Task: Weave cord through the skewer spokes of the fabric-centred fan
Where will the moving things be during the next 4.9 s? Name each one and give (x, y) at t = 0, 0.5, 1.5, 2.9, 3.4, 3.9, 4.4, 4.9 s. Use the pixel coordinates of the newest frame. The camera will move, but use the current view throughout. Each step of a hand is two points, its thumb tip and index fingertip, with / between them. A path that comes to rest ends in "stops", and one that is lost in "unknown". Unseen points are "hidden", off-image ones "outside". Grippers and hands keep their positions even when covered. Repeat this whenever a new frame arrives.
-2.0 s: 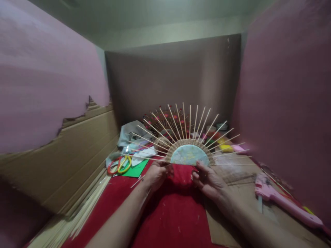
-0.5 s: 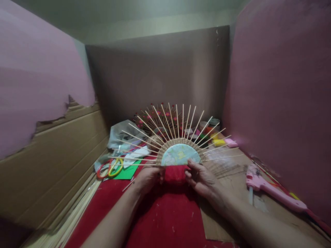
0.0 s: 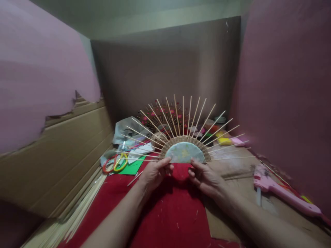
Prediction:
fabric-centred fan with skewer spokes: (184, 141) (169, 131) hidden (190, 139) (182, 145) (181, 146) (184, 140) (182, 140)
jute cord: hidden (184, 166) (186, 165) (195, 167) (191, 170) (191, 175) (191, 173) (191, 180)
left hand: (170, 158)/(172, 160) (159, 151)/(157, 150) unknown
right hand: (190, 159)/(192, 162) (187, 162)/(187, 171) (185, 160)/(186, 161) (191, 155)/(197, 160) (187, 156)/(191, 159) (184, 159)/(189, 161) (184, 159)/(188, 162) (181, 160)/(186, 165)

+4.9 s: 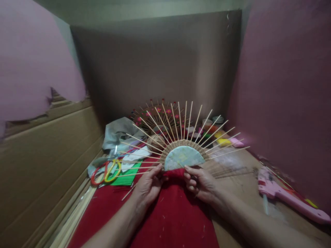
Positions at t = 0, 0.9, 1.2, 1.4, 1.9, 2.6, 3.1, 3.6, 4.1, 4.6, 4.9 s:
fabric-centred fan with skewer spokes: (183, 144) (176, 148) (174, 148) (173, 148) (175, 148) (172, 152) (175, 156) (174, 160) stops
jute cord: (195, 189) hidden hidden hidden hidden (176, 186) (177, 181) (174, 181) (153, 175) (146, 179) (146, 178)
left hand: (162, 166)/(161, 164) (161, 166)/(162, 164) (159, 166)/(160, 165) (160, 167)/(160, 166) (151, 161)/(154, 161) (142, 161)/(146, 158) (146, 169)/(147, 167) (142, 175)/(142, 174) (145, 184)/(146, 176) (145, 183)/(146, 179) (147, 181)/(147, 178)
right hand: (183, 166)/(188, 172) (189, 161)/(191, 172) (189, 160)/(191, 168) (189, 161)/(190, 170) (189, 161)/(191, 166) (177, 186)/(175, 192) (177, 180)/(179, 188) (174, 181)/(178, 185) (154, 174)/(153, 178) (149, 174)/(150, 177) (150, 173)/(150, 177)

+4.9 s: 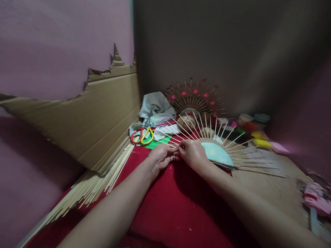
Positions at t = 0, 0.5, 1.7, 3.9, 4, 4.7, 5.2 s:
fabric-centred fan with skewer spokes: (212, 143) (212, 142) (215, 143) (218, 143) (218, 143) (223, 144) (224, 146)
jute cord: (177, 149) (176, 150) (180, 181) (159, 191) stops
left hand: (178, 152)/(180, 149) (178, 151)/(178, 149) (177, 147)/(178, 147) (178, 146)/(181, 145) (180, 146)/(182, 146) (183, 147)/(185, 148) (188, 150)/(189, 148)
right hand: (181, 147)/(179, 150) (180, 147)/(179, 148) (180, 199)/(176, 196) unknown

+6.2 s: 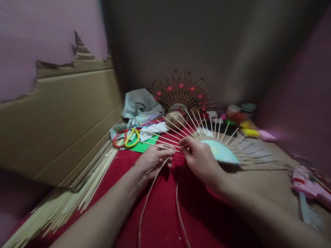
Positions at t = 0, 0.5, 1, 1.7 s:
jute cord: (146, 202) (148, 198) (148, 197) (150, 194)
right hand: (186, 148)/(180, 147) (202, 137)/(197, 134) (185, 151)/(183, 153) (207, 148)/(203, 151)

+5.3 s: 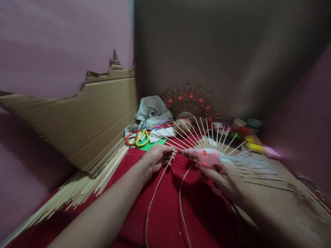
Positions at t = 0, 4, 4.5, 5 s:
jute cord: (152, 200) (150, 204) (152, 205) (151, 206)
pink hot glue gun: hidden (244, 173) (199, 151) (198, 152)

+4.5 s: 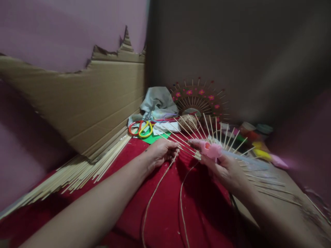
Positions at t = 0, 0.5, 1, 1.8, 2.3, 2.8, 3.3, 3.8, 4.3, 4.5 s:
pink hot glue gun: (212, 151) (211, 152) (210, 152) (214, 150) (211, 151) (212, 151) (226, 146) (217, 145) stops
right hand: (202, 155)/(194, 143) (201, 155)/(193, 145) (202, 156)/(194, 149) (205, 155)/(207, 167) (202, 156)/(203, 165) (202, 156)/(199, 158) (213, 150)/(212, 158) (207, 149)/(211, 166) (207, 148)/(205, 154) (207, 149)/(208, 160)

